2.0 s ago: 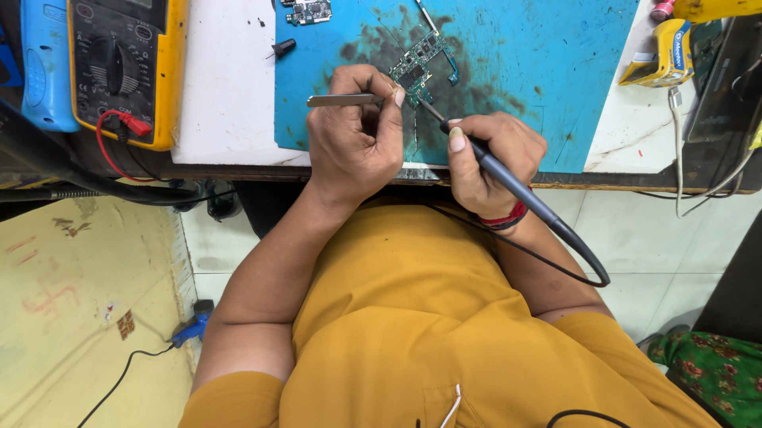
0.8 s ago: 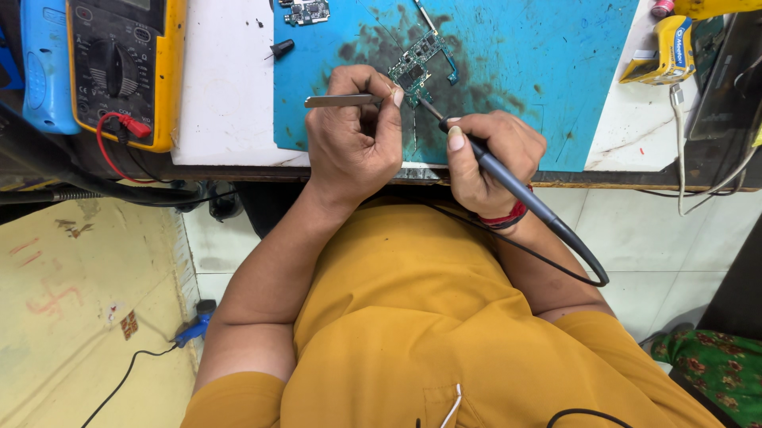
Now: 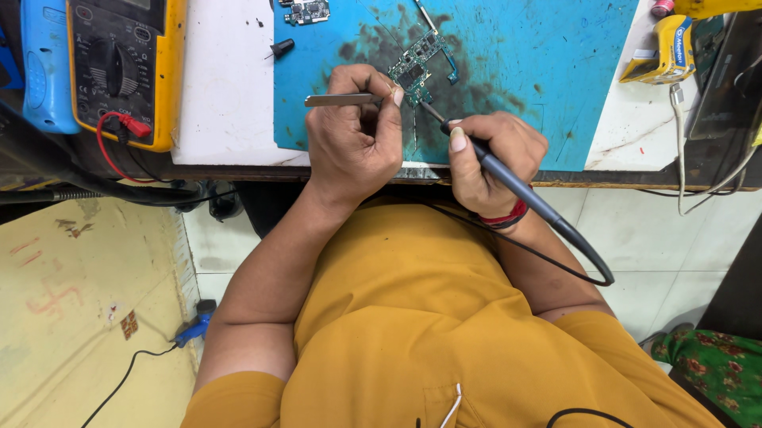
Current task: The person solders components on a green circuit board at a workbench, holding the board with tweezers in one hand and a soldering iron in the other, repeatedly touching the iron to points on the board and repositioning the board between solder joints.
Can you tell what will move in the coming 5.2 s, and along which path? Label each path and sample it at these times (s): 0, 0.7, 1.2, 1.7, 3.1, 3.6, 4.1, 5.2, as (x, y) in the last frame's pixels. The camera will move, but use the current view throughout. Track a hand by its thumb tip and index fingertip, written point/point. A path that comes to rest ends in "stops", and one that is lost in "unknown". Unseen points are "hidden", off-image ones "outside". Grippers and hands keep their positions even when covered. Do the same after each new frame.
green circuit board: (414, 58) (414, 58) (412, 59) (413, 58) (414, 54) (412, 55) (437, 67) (393, 78)
metal tweezers: (355, 100) (354, 98) (354, 98) (354, 97) (348, 84) (328, 90) (315, 96) (383, 130)
gray-blue soldering iron: (501, 171) (503, 164) (496, 166) (492, 166) (554, 159) (500, 168) (480, 97) (514, 172)
left hand: (395, 92)/(384, 91) (396, 90)/(382, 90) (397, 90)/(382, 89) (396, 90)/(382, 87) (390, 75)/(372, 74) (371, 78)/(349, 71) (355, 87)/(327, 77) (414, 109)/(403, 115)
right hand: (456, 127)/(463, 130) (458, 122)/(465, 123) (452, 123)/(458, 122) (451, 121)/(456, 117) (540, 126)/(553, 116) (478, 134)/(478, 118) (437, 106)/(455, 46) (471, 131)/(474, 127)

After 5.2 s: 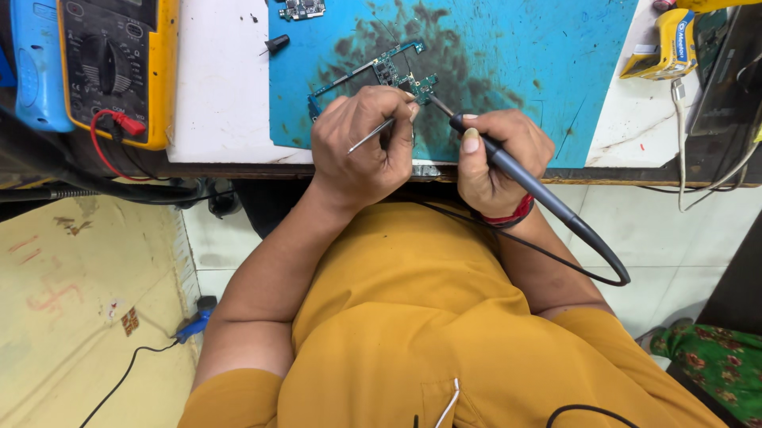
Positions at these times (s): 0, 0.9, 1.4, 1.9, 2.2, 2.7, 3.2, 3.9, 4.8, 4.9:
metal tweezers: (381, 127) (382, 128) (379, 128) (384, 127) (383, 125) (382, 124) (380, 123) (371, 114) (385, 154) (385, 155)
gray-blue soldering iron: (513, 169) (503, 169) (508, 172) (501, 169) (502, 169) (498, 170) (500, 170) (508, 165) (492, 161) (495, 162)
left hand: (412, 106)/(401, 111) (413, 104)/(402, 109) (414, 105)/(401, 111) (416, 104)/(402, 110) (415, 103)/(401, 111) (415, 103)/(402, 109) (413, 101)/(398, 110) (406, 95)/(391, 98) (410, 122)/(405, 123) (410, 123)/(405, 123)

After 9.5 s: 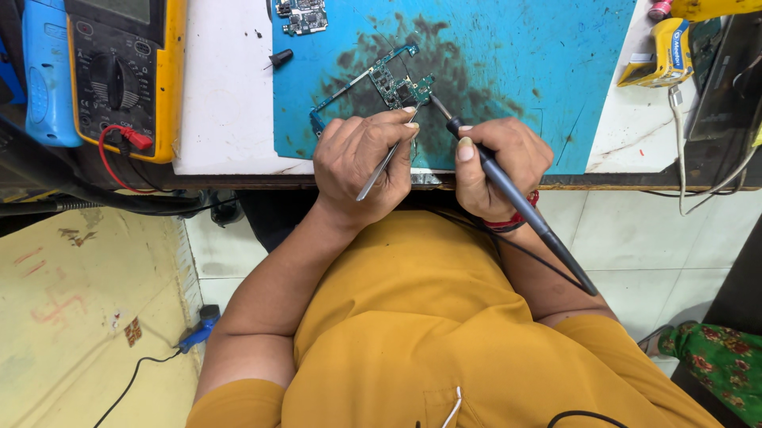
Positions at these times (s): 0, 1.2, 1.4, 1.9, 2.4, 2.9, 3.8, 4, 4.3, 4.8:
metal tweezers: (385, 159) (385, 160) (385, 160) (385, 160) (384, 160) (385, 160) (385, 159) (382, 152) (325, 135) (328, 147)
gray-blue soldering iron: (498, 175) (492, 174) (495, 176) (490, 174) (495, 172) (491, 171) (496, 171) (497, 162) (485, 161) (443, 133)
left hand: (414, 128)/(403, 129) (414, 129)/(404, 129) (414, 128)/(404, 128) (414, 128)/(403, 129) (414, 129)/(404, 129) (414, 128)/(403, 130) (415, 127)/(403, 129) (411, 127)/(398, 128) (370, 112)/(350, 107) (364, 132)/(344, 125)
right hand: (463, 135)/(469, 133) (460, 136)/(464, 131) (461, 138)/(466, 134) (461, 135)/(466, 131) (461, 135)/(466, 131) (462, 134)/(467, 130) (464, 133)/(468, 130) (468, 127)/(474, 117) (452, 118)/(460, 99) (415, 116)/(422, 78)

